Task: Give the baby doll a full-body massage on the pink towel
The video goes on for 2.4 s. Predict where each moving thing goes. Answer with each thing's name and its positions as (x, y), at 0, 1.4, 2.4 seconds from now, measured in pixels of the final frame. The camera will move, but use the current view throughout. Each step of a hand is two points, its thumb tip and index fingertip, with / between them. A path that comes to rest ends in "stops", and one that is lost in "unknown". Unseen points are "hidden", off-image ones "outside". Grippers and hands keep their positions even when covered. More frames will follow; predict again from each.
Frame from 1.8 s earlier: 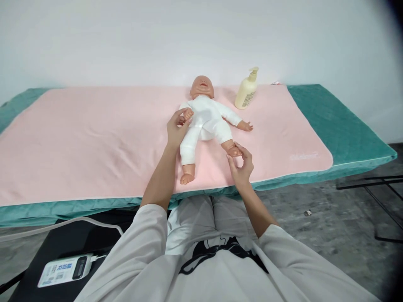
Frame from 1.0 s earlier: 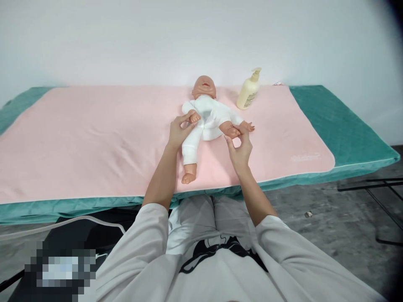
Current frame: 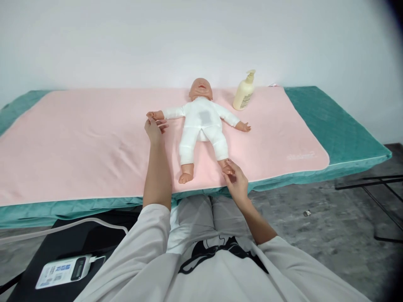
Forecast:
left hand: (148, 112)/(158, 116) (195, 125)/(194, 117) (154, 110)/(160, 112)
right hand: (225, 172)/(227, 161) (220, 139)/(222, 128) (222, 171)/(222, 154)

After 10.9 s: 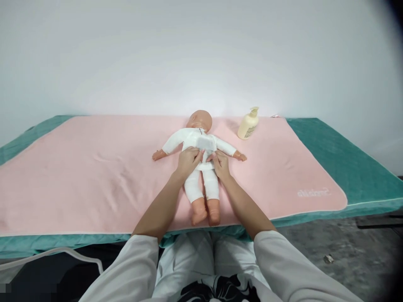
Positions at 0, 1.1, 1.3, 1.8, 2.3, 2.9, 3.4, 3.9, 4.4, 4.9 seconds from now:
left hand: (205, 150)/(201, 162) (202, 150)/(203, 155) (202, 150)/(204, 153) (203, 150)/(204, 153) (203, 143)/(203, 147) (202, 143)/(203, 145) (199, 144)/(201, 144) (197, 144)/(201, 143) (199, 145)/(199, 138) (199, 144)/(200, 139)
right hand: (214, 153)/(207, 162) (212, 153)/(206, 156) (212, 154)/(206, 153) (211, 152)/(205, 152) (209, 142)/(205, 147) (210, 144)/(204, 147) (210, 145)/(205, 145) (209, 144)/(204, 143) (209, 144)/(204, 140) (208, 143)/(202, 139)

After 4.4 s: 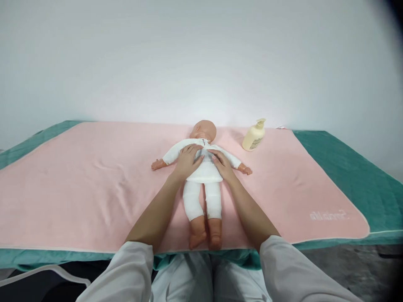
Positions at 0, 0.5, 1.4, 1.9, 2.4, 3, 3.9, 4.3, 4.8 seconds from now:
left hand: (202, 156)/(203, 148) (202, 155)/(203, 149) (202, 154)/(204, 148) (210, 168)/(199, 177) (210, 168)/(202, 177) (205, 158)/(204, 168) (205, 158)/(207, 159) (205, 158)/(206, 159) (205, 155)/(206, 152)
right hand: (212, 156)/(207, 151) (212, 155)/(206, 150) (213, 156)/(208, 149) (214, 166)/(212, 175) (211, 169)/(210, 176) (214, 162)/(211, 167) (215, 159)/(210, 159) (215, 158)/(210, 159) (212, 156)/(206, 152)

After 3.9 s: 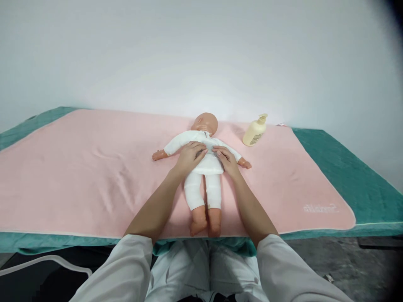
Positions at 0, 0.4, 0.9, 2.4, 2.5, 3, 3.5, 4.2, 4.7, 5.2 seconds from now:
left hand: (206, 151)/(208, 151) (207, 151)/(207, 152) (207, 147)/(208, 145) (206, 143)/(207, 142) (206, 143)/(207, 140) (206, 145)/(206, 140) (206, 145)/(206, 138) (211, 158)/(203, 168) (211, 163)/(200, 170) (210, 160)/(204, 165)
right hand: (217, 152)/(212, 151) (217, 151)/(211, 152) (214, 149)/(208, 145) (211, 146)/(206, 140) (211, 146)/(205, 140) (210, 146)/(204, 140) (209, 146)/(203, 138) (215, 160)/(213, 168) (214, 165)/(210, 171) (216, 160)/(209, 164)

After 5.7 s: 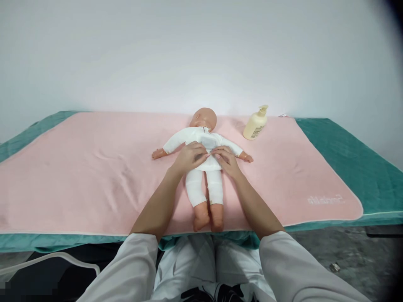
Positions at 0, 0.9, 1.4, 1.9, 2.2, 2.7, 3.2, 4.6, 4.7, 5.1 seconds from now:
left hand: (210, 154)/(208, 158) (206, 148)/(208, 147) (206, 139)/(205, 145) (207, 136)/(203, 142) (205, 136)/(204, 140) (203, 136)/(202, 140) (204, 136)/(205, 134) (210, 164)/(201, 170) (211, 164)/(201, 170) (211, 161)/(206, 169)
right hand: (215, 156)/(210, 154) (216, 153)/(209, 148) (216, 146)/(209, 144) (211, 135)/(208, 142) (213, 136)/(207, 141) (211, 137)/(205, 140) (210, 139)/(206, 134) (213, 164)/(213, 170) stops

